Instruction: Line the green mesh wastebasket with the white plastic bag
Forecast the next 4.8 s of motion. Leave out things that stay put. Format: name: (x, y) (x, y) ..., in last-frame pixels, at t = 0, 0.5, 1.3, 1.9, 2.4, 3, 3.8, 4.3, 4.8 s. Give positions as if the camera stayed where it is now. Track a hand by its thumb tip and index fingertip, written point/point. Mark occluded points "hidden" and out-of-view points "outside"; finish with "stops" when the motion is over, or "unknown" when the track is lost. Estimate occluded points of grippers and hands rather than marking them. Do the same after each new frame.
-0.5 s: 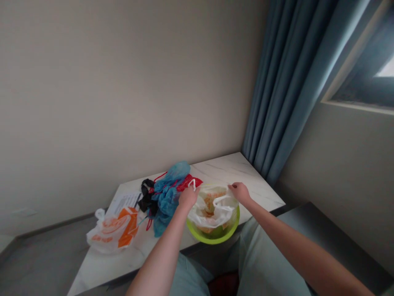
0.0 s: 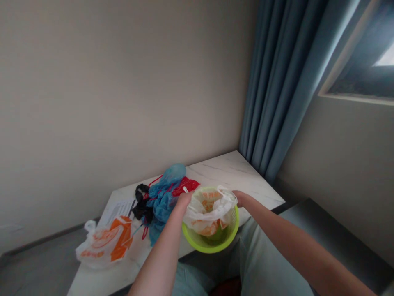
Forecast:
white plastic bag with orange print: (209, 210) (210, 212) (210, 214) (211, 222) (212, 218) (214, 208) stops

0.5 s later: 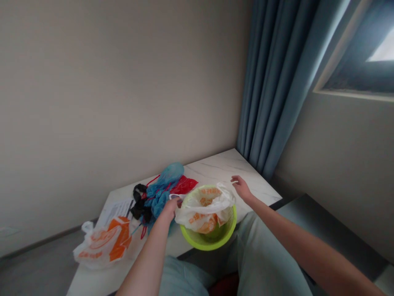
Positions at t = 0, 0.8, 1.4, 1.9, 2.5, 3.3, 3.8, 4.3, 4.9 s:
white plastic bag with orange print: (208, 210) (208, 212) (209, 220) (210, 216) (212, 206) stops
green mesh wastebasket: (208, 220) (208, 220) (208, 220) (208, 220) (208, 220) (208, 220) (207, 213) (210, 213) (209, 210)
right hand: (234, 186)/(229, 180) (238, 230)/(240, 226) (236, 241)/(233, 244) (237, 236)/(233, 237) (235, 224)/(232, 221) (242, 188)/(237, 190) (228, 189)/(223, 192) (232, 186)/(224, 191) (232, 191)/(235, 194)

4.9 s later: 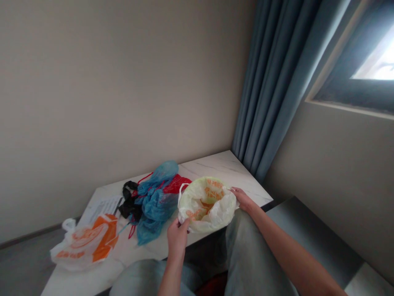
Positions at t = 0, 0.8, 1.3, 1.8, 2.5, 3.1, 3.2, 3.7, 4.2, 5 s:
white plastic bag with orange print: (206, 205) (207, 206) (205, 207) (207, 207) (207, 209) (207, 211) (206, 212) (208, 211) (208, 216) (204, 217)
green mesh wastebasket: (206, 205) (206, 207) (200, 209) (202, 208) (203, 211) (202, 213) (202, 213) (206, 213) (207, 216) (203, 219)
left hand: (189, 218)/(189, 216) (182, 225)/(182, 224) (193, 225)/(192, 226) (193, 220)/(191, 226) (179, 218)/(182, 219) (184, 221)/(183, 224) (185, 220)/(183, 223) (187, 217)/(183, 228) (186, 207)/(186, 208) (187, 231)/(189, 238)
right hand: (227, 191)/(229, 194) (236, 187)/(234, 191) (223, 191)/(223, 193) (228, 186)/(229, 185) (229, 185)/(230, 188) (220, 188)/(217, 192) (222, 190)/(220, 194) (226, 187)/(225, 186) (223, 195)/(222, 197) (211, 183)/(215, 187)

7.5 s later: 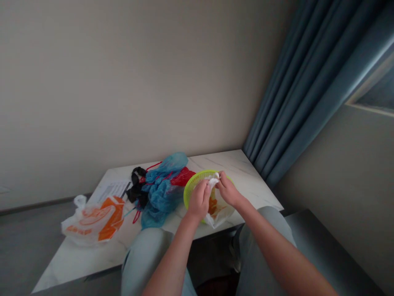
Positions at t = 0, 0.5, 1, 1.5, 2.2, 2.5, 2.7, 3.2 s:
white plastic bag with orange print: (215, 206) (214, 207) (212, 204) (209, 200) (206, 202) (206, 199) (208, 193) (211, 194)
left hand: (208, 187)/(213, 186) (207, 188)/(206, 179) (209, 187)/(206, 189) (203, 185)/(203, 182) (199, 188)/(201, 187) (199, 185)/(200, 184) (187, 179)/(187, 179) (189, 179)/(186, 177)
right hand: (216, 179)/(217, 181) (208, 193)/(205, 193) (210, 178)/(211, 178) (208, 189)/(208, 187) (205, 190)/(201, 186) (206, 187)/(207, 189) (222, 184)/(222, 189) (228, 186)/(228, 184)

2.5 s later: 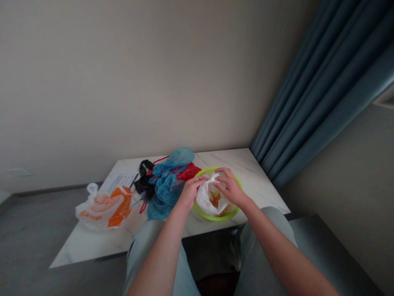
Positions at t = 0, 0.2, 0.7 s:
left hand: (206, 182)/(207, 180) (195, 175)/(194, 174) (196, 175)/(193, 173)
right hand: (214, 184)/(214, 186) (230, 182)/(229, 187) (236, 184)/(235, 183)

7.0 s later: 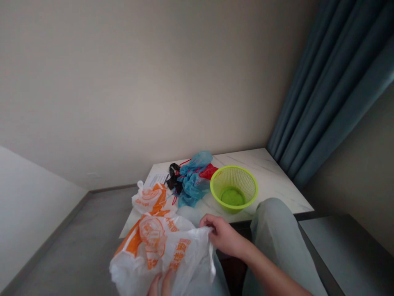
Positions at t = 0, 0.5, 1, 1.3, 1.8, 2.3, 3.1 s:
white plastic bag with orange print: (163, 253) (163, 247) (202, 220) (227, 194) (230, 195) (237, 192) (233, 186)
right hand: (210, 237)/(202, 234) (214, 256)/(199, 221) (239, 210)/(239, 197) (265, 201)/(258, 185) (252, 182)/(250, 175) (251, 177)/(250, 180) (242, 166)/(245, 173)

